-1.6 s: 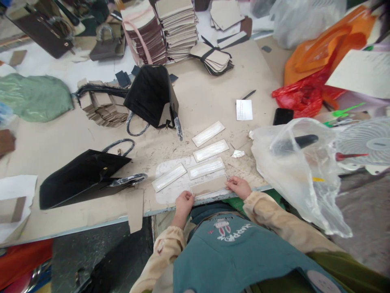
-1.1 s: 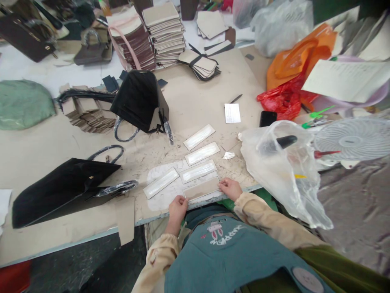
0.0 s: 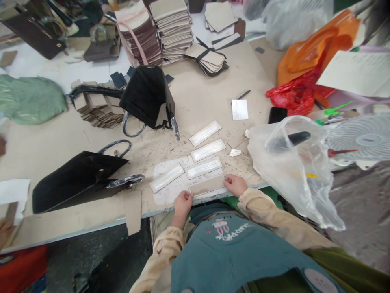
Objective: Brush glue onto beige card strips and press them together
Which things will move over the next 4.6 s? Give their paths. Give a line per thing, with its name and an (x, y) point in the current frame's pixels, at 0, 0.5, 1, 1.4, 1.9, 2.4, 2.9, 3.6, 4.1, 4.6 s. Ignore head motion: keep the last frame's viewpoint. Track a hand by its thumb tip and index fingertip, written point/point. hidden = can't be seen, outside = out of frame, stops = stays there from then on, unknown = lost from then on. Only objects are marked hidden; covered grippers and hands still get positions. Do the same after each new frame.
left hand: (191, 194)/(190, 197) (192, 196)/(190, 197) (192, 197)/(191, 197) (192, 197)/(190, 197) (191, 196)/(190, 197) (192, 195)/(190, 198) (192, 196)/(191, 198) (190, 197)/(187, 184) (191, 196)/(190, 184) (190, 196)/(190, 185)

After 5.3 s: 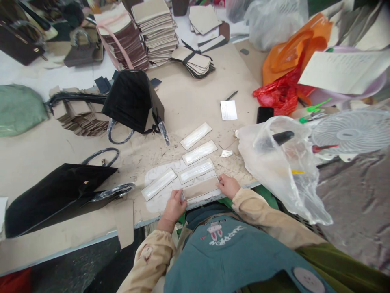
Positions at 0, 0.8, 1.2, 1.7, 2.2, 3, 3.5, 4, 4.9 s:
left hand: (183, 200)/(184, 190) (184, 201)/(184, 190) (185, 201)/(184, 189) (186, 202)/(185, 191) (186, 202)/(185, 194) (191, 204)/(185, 194) stops

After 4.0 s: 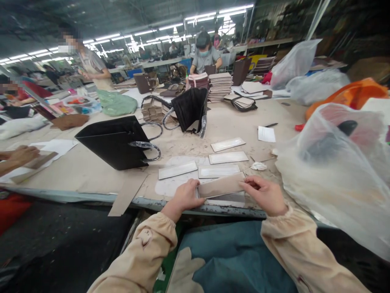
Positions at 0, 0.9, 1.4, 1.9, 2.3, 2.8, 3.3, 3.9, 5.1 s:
left hand: (203, 199)/(201, 185) (205, 198)/(201, 185) (213, 212)/(216, 199) (219, 207)/(218, 195) (220, 207)/(217, 195) (201, 204)/(203, 195) (197, 201)/(203, 194) stops
right hand: (243, 183)/(244, 181) (244, 185)/(246, 192) (243, 186)/(246, 192) (243, 185)/(246, 192) (246, 181)/(250, 185) (242, 182)/(248, 187) stops

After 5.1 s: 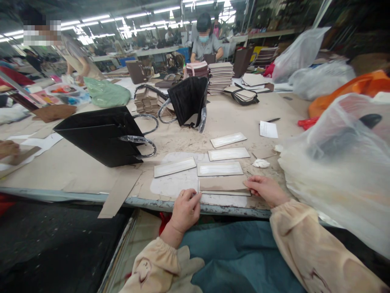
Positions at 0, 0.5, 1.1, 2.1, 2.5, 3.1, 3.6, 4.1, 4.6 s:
left hand: (196, 202)/(203, 194) (196, 201)/(203, 193) (196, 200)/(201, 188) (197, 196)/(202, 189) stops

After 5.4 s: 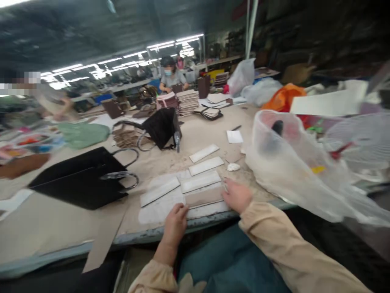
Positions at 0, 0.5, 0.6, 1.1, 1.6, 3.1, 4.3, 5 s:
beige card strip with white backing: (204, 197) (208, 197) (207, 198) (209, 199) (208, 200) (214, 207) (218, 188) (220, 186)
left hand: (185, 213)/(191, 208) (187, 212)/(190, 208) (187, 213)/(190, 208) (188, 212)/(185, 206) (190, 213)/(188, 207) (205, 185)/(197, 180) (215, 176)/(215, 175) (217, 174)/(215, 173)
right hand: (225, 193)/(226, 187) (191, 218)/(199, 195) (193, 219)/(199, 196) (227, 196)/(232, 180) (229, 196)/(231, 183) (215, 193)/(210, 199) (217, 182)/(215, 185) (220, 178)/(217, 179)

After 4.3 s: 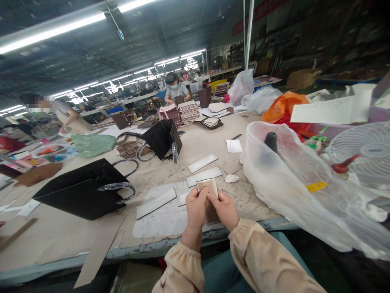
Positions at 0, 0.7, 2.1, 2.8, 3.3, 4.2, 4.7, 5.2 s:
beige card strip with white backing: (209, 201) (211, 200) (214, 202) (214, 203) (209, 201) (201, 198) (201, 199) (203, 219)
left hand: (206, 189)/(207, 187) (207, 186)/(207, 185) (205, 186)/(205, 186) (205, 185)/(205, 190) (197, 191)/(214, 201) (203, 218)/(204, 210) (200, 209)/(201, 208) (196, 223)/(199, 217)
right hand: (208, 195)/(206, 198) (211, 190)/(208, 192) (213, 187)/(212, 194) (214, 186)/(213, 195) unknown

